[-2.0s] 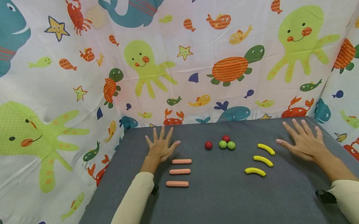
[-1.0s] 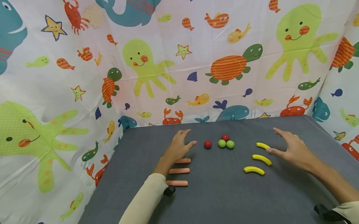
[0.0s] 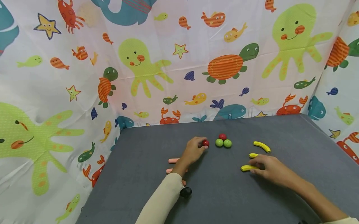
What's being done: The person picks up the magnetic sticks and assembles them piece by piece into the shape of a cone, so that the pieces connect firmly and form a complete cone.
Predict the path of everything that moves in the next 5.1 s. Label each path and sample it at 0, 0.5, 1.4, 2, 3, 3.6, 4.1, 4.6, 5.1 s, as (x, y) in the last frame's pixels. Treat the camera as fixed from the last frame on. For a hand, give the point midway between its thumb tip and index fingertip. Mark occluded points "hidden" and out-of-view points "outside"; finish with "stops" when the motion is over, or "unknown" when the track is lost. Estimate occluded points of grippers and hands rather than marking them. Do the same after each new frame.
red magnetic ball: (205, 143) (205, 146) (209, 151) (216, 160) (223, 167) (224, 168) stops
curved yellow magnetic stick: (251, 168) (252, 170) (249, 165) (243, 166) (237, 171) (238, 172) (238, 175) (239, 177) (231, 182)
left hand: (208, 142) (208, 146) (213, 150) (219, 159) (226, 166) (227, 167) (225, 168) (223, 175) (225, 181)
right hand: (249, 168) (250, 170) (248, 166) (241, 166) (236, 171) (235, 173) (235, 173) (227, 168) (225, 168)

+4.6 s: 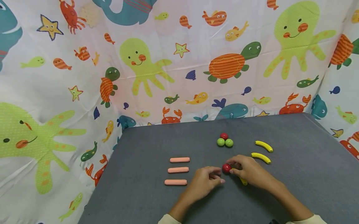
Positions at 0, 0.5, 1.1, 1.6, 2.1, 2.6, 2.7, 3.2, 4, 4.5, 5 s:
red magnetic ball: (227, 169) (227, 168) (231, 170) (233, 173) (234, 177) stops
curved yellow magnetic stick: (240, 177) (232, 182) (227, 183) (224, 180) (222, 181) (222, 181) (222, 181) (224, 182) hidden hidden hidden
left hand: (224, 174) (227, 181) (225, 183) (218, 176) (218, 174) (221, 172) (222, 171) (230, 172) (235, 176) stops
right hand: (228, 167) (226, 168) (229, 169) (233, 173) (235, 177) (235, 177) (234, 175) (239, 169) (249, 152) (255, 148) (255, 153)

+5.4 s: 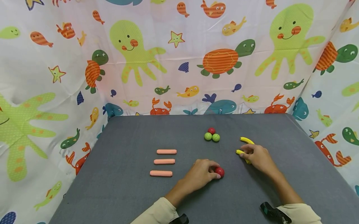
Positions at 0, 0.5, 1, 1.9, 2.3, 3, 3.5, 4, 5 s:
red magnetic ball: (219, 172) (220, 173) (220, 173) (220, 173) (220, 173) (219, 173) (221, 173) (225, 174) (227, 171)
curved yellow magnetic stick: hidden hidden hidden hidden hidden (209, 175) (211, 179) (220, 185) (228, 185)
curved yellow magnetic stick: (245, 156) (244, 157) (237, 161) (229, 165) (229, 165) (228, 165) (225, 161) (221, 161) (219, 160)
left hand: (221, 171) (221, 172) (222, 172) (222, 172) (222, 172) (216, 175) (213, 180) (219, 188) (226, 183)
right hand: (241, 152) (240, 154) (234, 156) (227, 159) (227, 159) (226, 162) (225, 161) (223, 160) (221, 159)

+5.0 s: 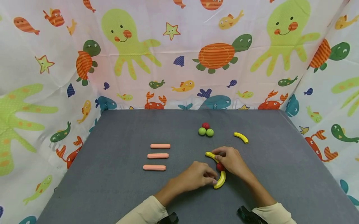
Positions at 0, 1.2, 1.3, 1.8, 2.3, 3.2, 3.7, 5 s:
green magnetic ball: (202, 131) (202, 131) (202, 131) (202, 131) (202, 131) (197, 133) (196, 137) (203, 151)
left hand: (219, 179) (201, 132) (200, 131) (203, 129) (204, 129) (200, 131) (199, 134) (207, 150)

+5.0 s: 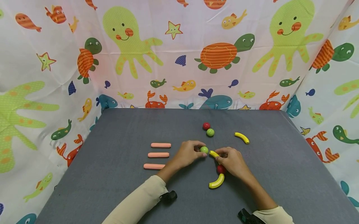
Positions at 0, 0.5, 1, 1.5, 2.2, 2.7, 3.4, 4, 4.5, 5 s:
red magnetic ball: (221, 169) (221, 169) (221, 169) (221, 169) (222, 170) (220, 174) (213, 176) (209, 175) (206, 175) (199, 169)
curved yellow magnetic stick: (218, 182) (218, 182) (218, 182) (218, 182) (218, 182) (209, 181) (201, 175) (198, 170) (196, 168) (192, 160)
curved yellow magnetic stick: (217, 156) (217, 156) (216, 157) (217, 159) (219, 162) (223, 163) (224, 169) (222, 173) (220, 175) (211, 175)
green magnetic ball: (204, 151) (205, 152) (205, 152) (204, 153) (208, 152) (215, 152) (222, 156) (224, 160) (225, 164) (222, 166)
left hand: (208, 149) (209, 151) (206, 150) (217, 173) (216, 182) (208, 178) (199, 168) (198, 161) (198, 158) (196, 152)
right hand: (216, 155) (216, 155) (214, 153) (206, 150) (208, 149) (214, 149) (220, 154) (223, 159) (224, 162) (222, 166)

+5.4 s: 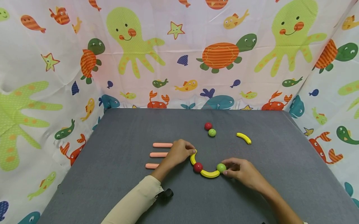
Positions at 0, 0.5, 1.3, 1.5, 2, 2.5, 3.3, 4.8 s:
curved yellow magnetic stick: (245, 137) (245, 137) (245, 137) (245, 137) (243, 136) (243, 136) (242, 140) (235, 152)
left hand: (197, 150) (199, 148) (217, 164) (218, 165) (219, 167) (219, 169) (219, 170) (220, 167)
right hand: (222, 167) (225, 163) (238, 141) (241, 138) (245, 133) (245, 135) (242, 139) (234, 149)

